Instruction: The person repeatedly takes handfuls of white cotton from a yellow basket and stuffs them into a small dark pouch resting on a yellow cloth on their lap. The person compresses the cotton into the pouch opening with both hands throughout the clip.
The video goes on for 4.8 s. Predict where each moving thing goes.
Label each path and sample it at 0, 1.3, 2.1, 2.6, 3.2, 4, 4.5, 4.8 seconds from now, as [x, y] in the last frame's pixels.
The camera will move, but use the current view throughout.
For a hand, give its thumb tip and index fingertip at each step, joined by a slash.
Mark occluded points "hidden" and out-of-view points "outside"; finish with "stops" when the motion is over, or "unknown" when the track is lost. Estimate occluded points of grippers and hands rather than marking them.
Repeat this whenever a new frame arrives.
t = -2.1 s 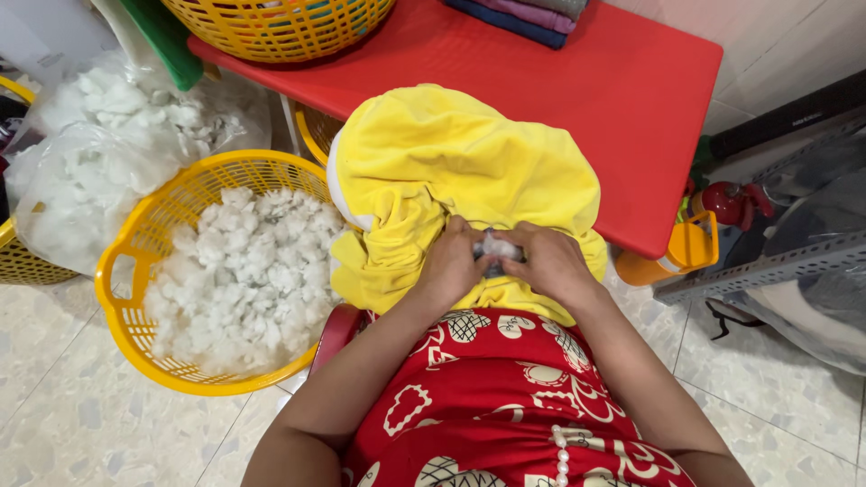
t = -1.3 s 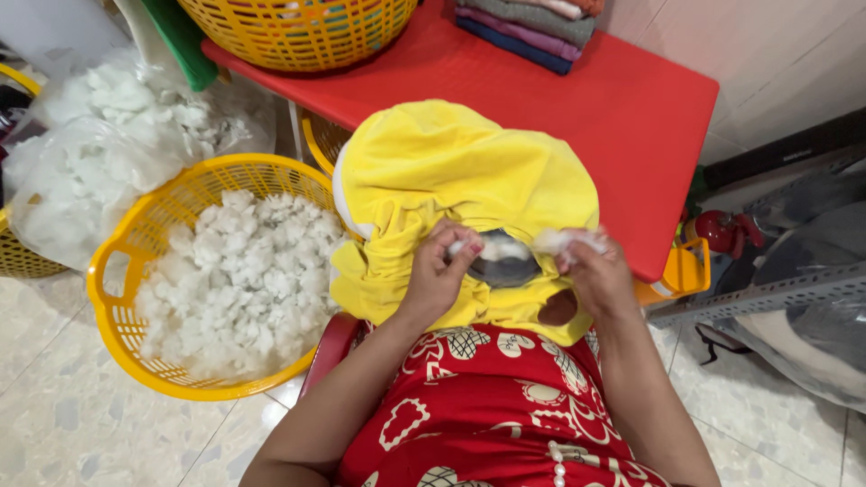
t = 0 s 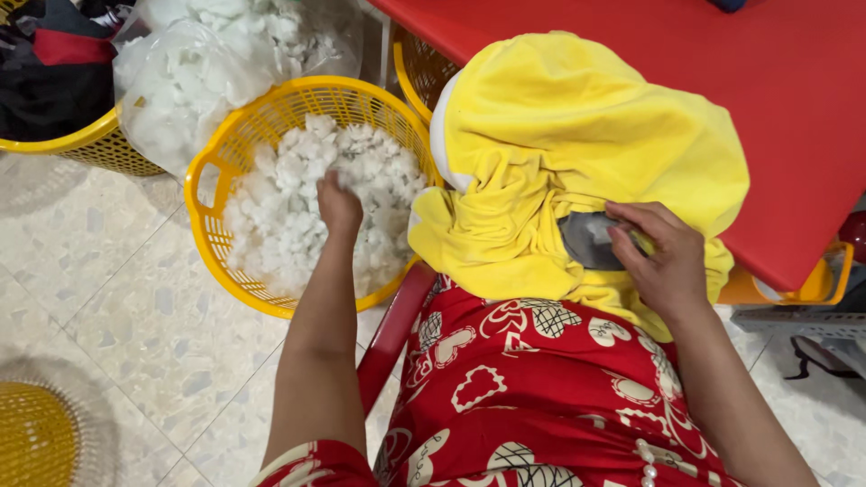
yellow plush cover with grey lining: [575, 169] [588, 157] [581, 157] [575, 163] [580, 165] [577, 162] [581, 161] [585, 169]
white cotton tuft: hidden [593, 234] [593, 232] [628, 223] [557, 215] [583, 221] [577, 215] [456, 149]
left hand: [349, 187]/[340, 170] [592, 261]/[573, 219] [576, 261]/[570, 203] [582, 254]/[575, 204] [560, 225]/[582, 207] [557, 230]/[588, 210] [577, 230]/[600, 208] [475, 146]/[473, 131]
right hand: [610, 232]/[610, 205] [601, 245]/[598, 225] [587, 251]/[588, 221] [648, 221]/[640, 218] [607, 247]/[605, 211] [632, 227]/[627, 223] [593, 228]/[590, 215] [593, 236]/[587, 210]

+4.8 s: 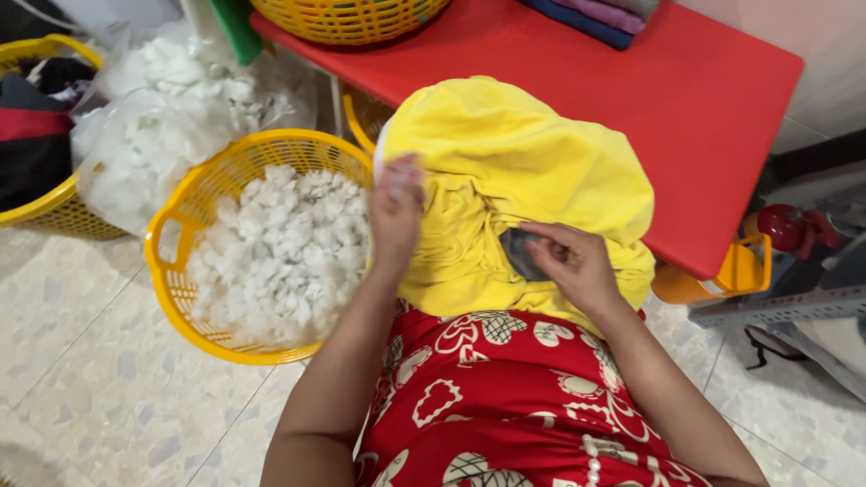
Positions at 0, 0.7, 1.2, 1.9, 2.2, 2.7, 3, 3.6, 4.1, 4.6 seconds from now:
white cotton tuft: hidden [534, 238] [534, 238] [558, 240] [549, 238] [572, 232] [526, 226] [509, 239] [513, 248] [510, 249]
left hand: [414, 182]/[411, 168] [501, 233]/[494, 249] [519, 250]/[519, 229] [529, 250]/[526, 230] [536, 265]/[524, 230] [548, 263]/[544, 230] [531, 237]/[538, 221] [511, 253]/[519, 227] [514, 257]/[525, 238] [513, 259]/[526, 239]
right hand: [529, 250]/[521, 228] [545, 254]/[548, 230] [553, 253]/[558, 227] [569, 240]/[567, 234] [563, 244]/[560, 227] [590, 230]/[588, 227] [564, 240]/[556, 223] [544, 252]/[543, 238] [563, 244]/[562, 231] [565, 239]/[563, 234]

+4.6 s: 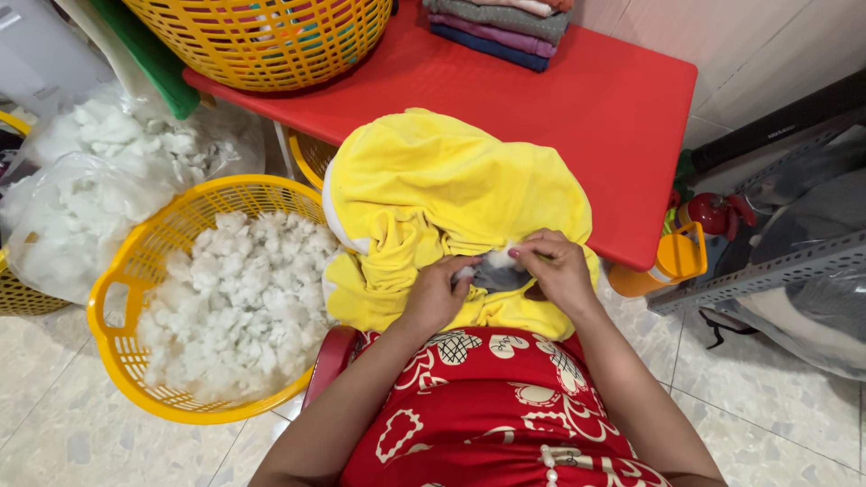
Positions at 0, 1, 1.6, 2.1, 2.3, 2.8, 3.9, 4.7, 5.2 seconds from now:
left hand: [469, 281]/[479, 260] [463, 271]/[471, 256] [468, 275]/[477, 254] [467, 271]/[479, 252] [468, 269]/[481, 249] [482, 277]/[492, 255] [253, 277]/[226, 283] [492, 246]/[476, 190] [476, 232]/[485, 200]
right hand: [515, 255]/[513, 251] [483, 284]/[480, 267] [494, 285]/[490, 263] [504, 264]/[502, 256] [522, 252]/[517, 245] [552, 224]/[544, 222] [523, 264]/[519, 252] [506, 247]/[523, 197] [520, 214]/[521, 178]

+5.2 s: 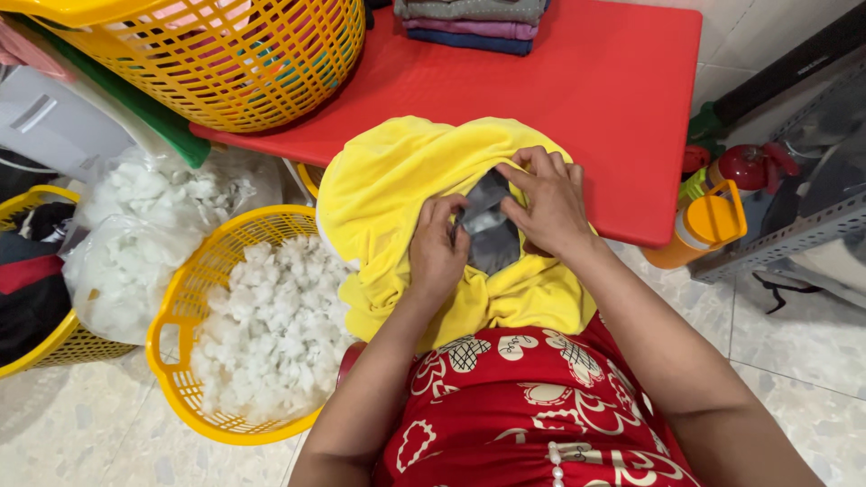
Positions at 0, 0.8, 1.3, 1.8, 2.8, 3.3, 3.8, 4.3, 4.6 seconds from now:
white cotton tuft: [484, 219] [496, 189] [492, 231] [493, 227] [476, 235] [468, 235] [456, 248] [462, 251] [468, 245]
left hand: [463, 232]/[465, 199] [487, 196]/[483, 179] [490, 240]/[480, 228] [492, 244]/[482, 232] [464, 250]/[465, 227] [469, 245]/[472, 228] [459, 256]/[464, 232] [465, 259]/[475, 231] [472, 254]/[481, 229]
right hand: [503, 207]/[499, 170] [512, 181]/[501, 164] [509, 230]/[497, 204] [503, 238]/[494, 222] [495, 244]/[489, 223] [517, 215]/[515, 200] [495, 253]/[486, 231] [508, 227]/[511, 210] [509, 237]/[509, 224]

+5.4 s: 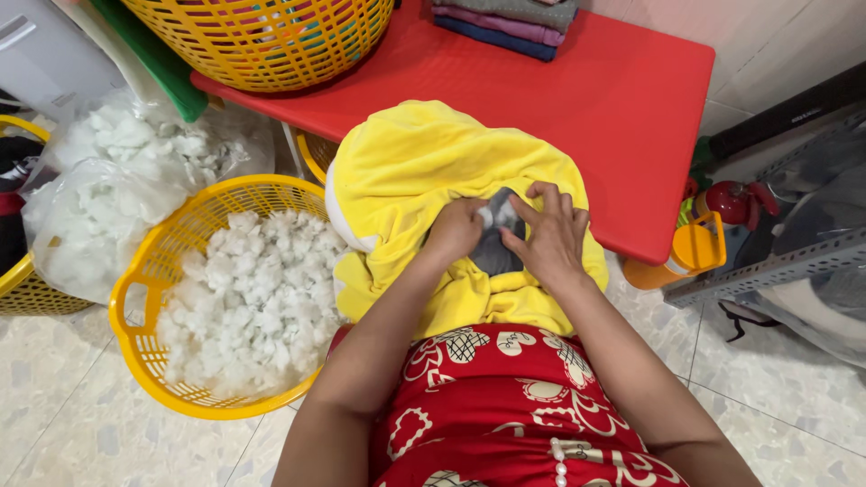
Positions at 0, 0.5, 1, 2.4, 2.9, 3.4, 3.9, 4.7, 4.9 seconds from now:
yellow plush cover with grey lining: [457, 211] [468, 208] [468, 212] [475, 213] [466, 207] [462, 206] stops
white cotton tuft: [484, 216] [473, 219] [508, 226] hidden hidden hidden hidden hidden hidden
white cotton tuft: hidden hidden hidden [502, 237] [510, 236] [495, 225] [496, 228] [482, 224] [447, 191]
left hand: [480, 214]/[489, 200] [471, 220]/[488, 214] [505, 237]/[506, 204] [284, 251]/[238, 257] [501, 254]/[494, 229] [474, 226]/[470, 220] [482, 237]/[484, 231] [469, 220]/[470, 215] [415, 201]/[413, 194]
right hand: [503, 236]/[510, 203] [517, 241]/[521, 233] [531, 221]/[530, 217] [507, 248]/[506, 224] [515, 249]/[519, 222] [516, 247]/[519, 226] [496, 252]/[497, 217] [492, 218]/[489, 207] [487, 181]/[483, 173]

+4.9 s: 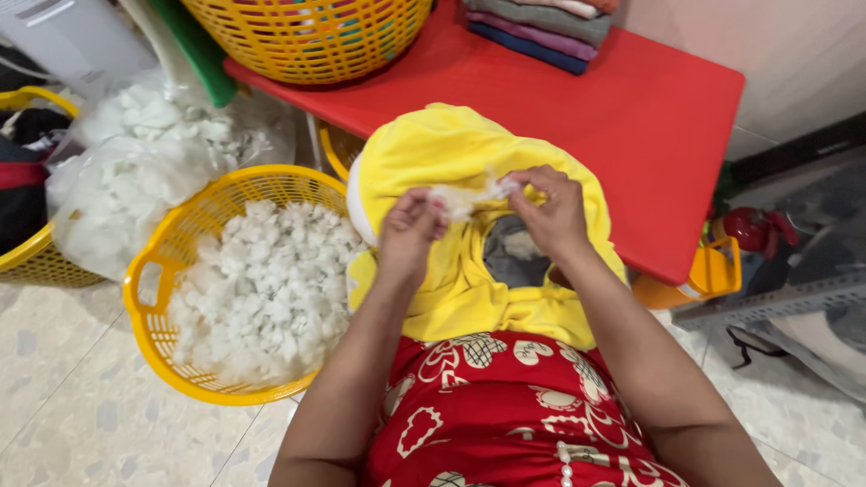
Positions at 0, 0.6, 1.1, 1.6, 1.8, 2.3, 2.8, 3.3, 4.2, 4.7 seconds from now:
white cotton tuft: [521, 245] [521, 245] [520, 243] [519, 241] [524, 236] [531, 229] [541, 232] [535, 233] [539, 229] [539, 226]
left hand: [436, 206]/[435, 198] [268, 270]/[252, 269] [318, 230]/[316, 218] [519, 258]/[510, 229] [523, 256]/[510, 224] [510, 228]/[512, 222] [473, 202]/[476, 192] [523, 244]/[515, 228] [474, 216]/[476, 208] [546, 229]/[542, 216]
right hand: [510, 190]/[506, 182] [300, 260]/[282, 228] [424, 221]/[413, 209] [533, 254]/[528, 230] [532, 252]/[530, 224] [565, 226]/[558, 224] [570, 225]/[565, 225] [564, 226]/[561, 228] [567, 227]/[562, 228] [558, 231]/[552, 222]

